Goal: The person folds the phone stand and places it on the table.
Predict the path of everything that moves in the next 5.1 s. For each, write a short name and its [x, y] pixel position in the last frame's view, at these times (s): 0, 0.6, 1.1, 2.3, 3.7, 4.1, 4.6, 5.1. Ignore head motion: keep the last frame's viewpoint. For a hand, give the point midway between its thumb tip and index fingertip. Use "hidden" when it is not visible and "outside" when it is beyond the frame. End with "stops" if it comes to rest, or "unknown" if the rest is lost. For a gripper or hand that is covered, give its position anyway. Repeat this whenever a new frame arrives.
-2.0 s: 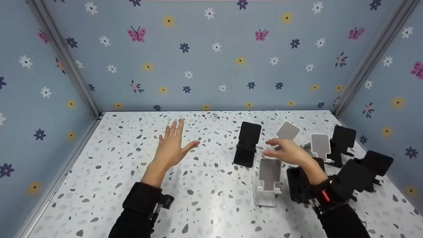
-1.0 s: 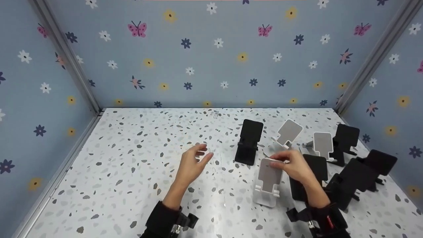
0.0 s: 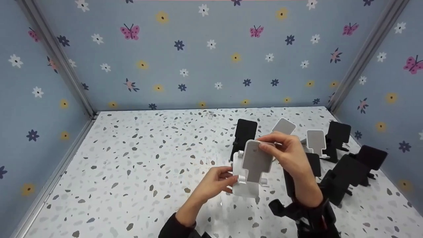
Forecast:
white folding phone stand: [252, 168] [244, 165] [240, 164] [239, 164] [227, 163] [228, 162] stops
left hand: [234, 171] [228, 169] [224, 168] [228, 169] [214, 161] [216, 160] [217, 160] [215, 153]
right hand: [254, 141] [250, 140] [245, 155] [244, 148] [231, 170] [238, 154] [236, 151] [236, 151]

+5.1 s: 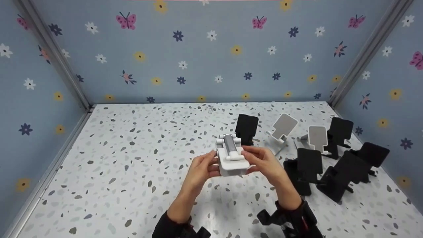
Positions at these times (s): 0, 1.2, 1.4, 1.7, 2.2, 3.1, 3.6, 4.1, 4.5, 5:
white folding phone stand: [231, 156] [223, 154] [215, 151] [207, 148] [206, 147] stops
black folding phone stand: [246, 134] [246, 134] [246, 134] [246, 134] [249, 136] [246, 137] [244, 142] stops
left hand: [215, 150] [208, 152] [201, 149] [194, 147] [192, 144] [193, 142] [214, 146] [220, 155] stops
right hand: [237, 148] [243, 139] [250, 132] [250, 126] [248, 125] [244, 129] [243, 132] [241, 136] stops

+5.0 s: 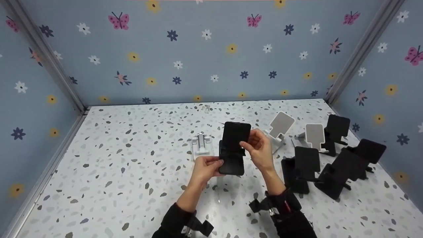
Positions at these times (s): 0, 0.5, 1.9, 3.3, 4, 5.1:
black folding phone stand: [234, 149] [235, 151] [230, 151] stops
right hand: [237, 137] [240, 135] [239, 130] [237, 145] [232, 147] [234, 148]

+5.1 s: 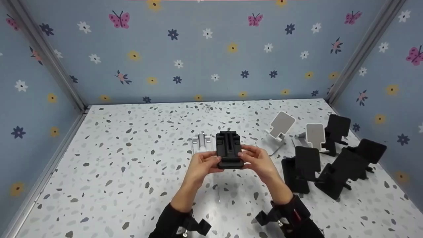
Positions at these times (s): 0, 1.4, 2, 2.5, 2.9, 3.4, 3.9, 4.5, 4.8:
black folding phone stand: [229, 150] [178, 145] [176, 147] stops
larger black folding phone stand: [301, 170] [301, 170] [301, 170] [299, 169] [288, 157] [266, 151] [249, 152] [240, 152] [240, 152]
left hand: [216, 152] [163, 145] [160, 148] [160, 149] [162, 143] [201, 146] [225, 155] stops
right hand: [234, 148] [313, 142] [311, 152] [305, 152] [301, 143] [279, 137] [261, 137] [247, 143] [244, 148]

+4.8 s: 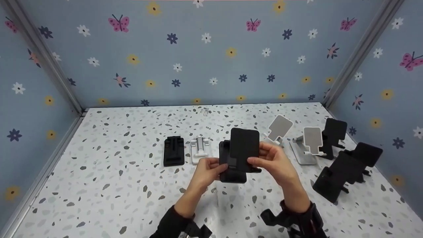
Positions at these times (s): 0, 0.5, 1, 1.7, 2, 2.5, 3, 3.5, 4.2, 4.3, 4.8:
larger black folding phone stand: [239, 155] [239, 155] [238, 155] [238, 157] [239, 157] [240, 158] [238, 158] [236, 159] [235, 164] [236, 164] [233, 162]
right hand: [242, 151] [243, 151] [240, 149] [238, 144] [241, 143] [241, 141] [246, 135] [245, 137] [246, 148] [246, 150] [240, 159]

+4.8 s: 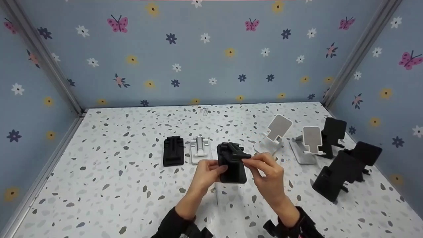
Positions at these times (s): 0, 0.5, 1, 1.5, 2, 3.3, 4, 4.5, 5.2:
larger black folding phone stand: [232, 161] [230, 160] [229, 158] [232, 158] [233, 158] [235, 156] [219, 153] [184, 148] [145, 150]
left hand: [223, 163] [220, 160] [219, 159] [219, 158] [220, 158] [223, 157] [203, 153] [169, 148] [128, 150]
right hand: [240, 159] [234, 166] [236, 163] [242, 143] [235, 152] [238, 151] [252, 143] [280, 132] [280, 129]

